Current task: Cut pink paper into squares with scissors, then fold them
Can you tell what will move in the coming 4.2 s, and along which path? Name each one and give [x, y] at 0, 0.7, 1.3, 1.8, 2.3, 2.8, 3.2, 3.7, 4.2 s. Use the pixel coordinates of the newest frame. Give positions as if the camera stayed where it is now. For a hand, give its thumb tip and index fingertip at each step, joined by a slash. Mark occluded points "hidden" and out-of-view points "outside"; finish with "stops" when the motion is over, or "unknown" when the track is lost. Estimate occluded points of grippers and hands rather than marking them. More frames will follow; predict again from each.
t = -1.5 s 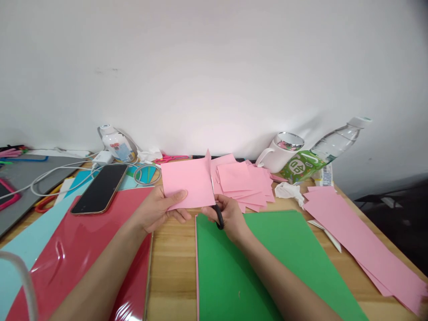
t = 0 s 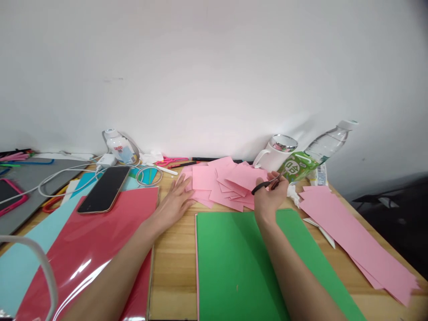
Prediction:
black-handled scissors: [269, 184] [229, 190] [227, 190] [227, 192] [238, 189] [255, 185] [246, 185] [251, 186] [218, 196]
creased pink paper strip: [203, 197] [203, 197] [203, 195] [202, 192] [205, 188] [205, 183] [205, 180] [201, 179] [173, 148]
left hand: [194, 201]/[197, 193] [192, 200]/[198, 193] [192, 200]/[199, 187] [180, 189]/[184, 179] unknown
right hand: [259, 178]/[272, 174] [216, 191]/[220, 184] [214, 192]/[219, 185] [220, 185]/[216, 187] [225, 186]/[230, 177] [240, 177]/[248, 170] [230, 182]/[235, 180] [237, 179]/[244, 178] [209, 203]/[207, 191]

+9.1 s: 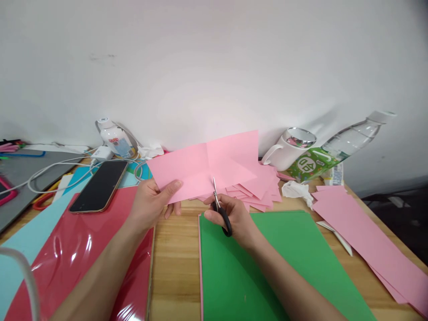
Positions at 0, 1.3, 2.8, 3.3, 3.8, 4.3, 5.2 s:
creased pink paper strip: [208, 167] [210, 169] [211, 171] [206, 174] stops
left hand: [183, 184]/[179, 199] [186, 186]/[179, 201] [185, 183]/[180, 198] [187, 186]/[183, 199] [188, 189]/[184, 195] [189, 190]/[181, 198] [188, 189]/[184, 189]

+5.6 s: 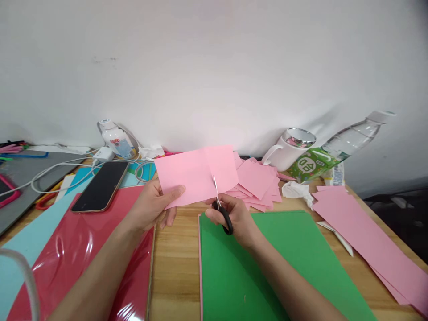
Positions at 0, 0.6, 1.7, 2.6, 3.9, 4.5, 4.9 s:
black-handled scissors: [219, 205] [219, 205] [220, 205] [222, 206] [221, 205] [220, 203] [235, 196]
creased pink paper strip: [206, 175] [203, 176] [209, 179] [208, 181] [202, 183] [184, 169] [199, 191]
left hand: [188, 189]/[184, 191] [189, 188]/[186, 194] [192, 192]/[189, 194] [194, 194]/[191, 195] [193, 195]/[190, 194] [183, 184]/[190, 180] [166, 209]/[201, 185]
right hand: [204, 211]/[207, 206] [203, 212]/[207, 207] [203, 215]/[212, 209] [204, 217]/[209, 208] [202, 215]/[214, 210] [205, 214]/[209, 200] [216, 208]/[220, 195]

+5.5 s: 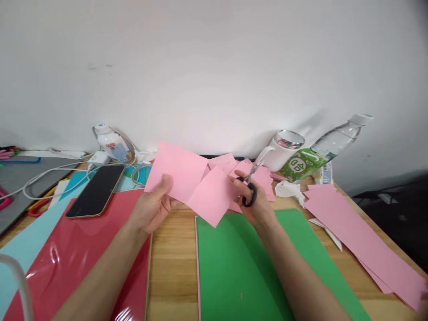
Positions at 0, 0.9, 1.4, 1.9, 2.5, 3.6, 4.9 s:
black-handled scissors: [249, 183] [256, 181] [233, 192] [227, 197] [250, 187] [212, 209] [213, 210]
creased pink paper strip: [196, 185] [206, 191] [168, 168] [188, 170] [203, 176] [204, 169] [205, 170]
left hand: [173, 175]/[178, 166] [184, 194]/[184, 184] [175, 181]/[173, 166] [180, 185]/[173, 164] [183, 189]/[183, 181] [184, 189]/[186, 185] [187, 189]/[186, 186]
right hand: [231, 184]/[233, 174] [237, 187]/[241, 169] [223, 199]/[217, 189] [218, 193]/[216, 191] [231, 185]/[237, 177] [199, 228]/[202, 209] [199, 229]/[203, 209]

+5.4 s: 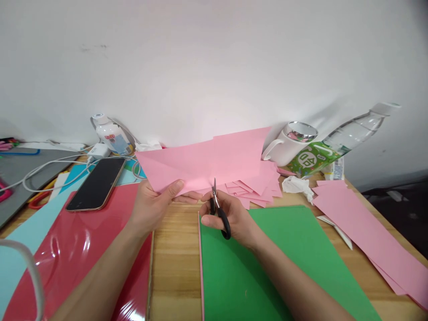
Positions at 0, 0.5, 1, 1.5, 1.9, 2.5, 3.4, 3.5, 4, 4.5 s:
right hand: [201, 227]/[205, 205] [201, 228]/[205, 205] [201, 227]/[205, 204] [201, 227]/[205, 204] [200, 224]/[205, 205] [200, 220]/[205, 207] [199, 220]/[206, 210] [199, 220]/[206, 209] [200, 220]/[205, 202] [199, 216]/[205, 206]

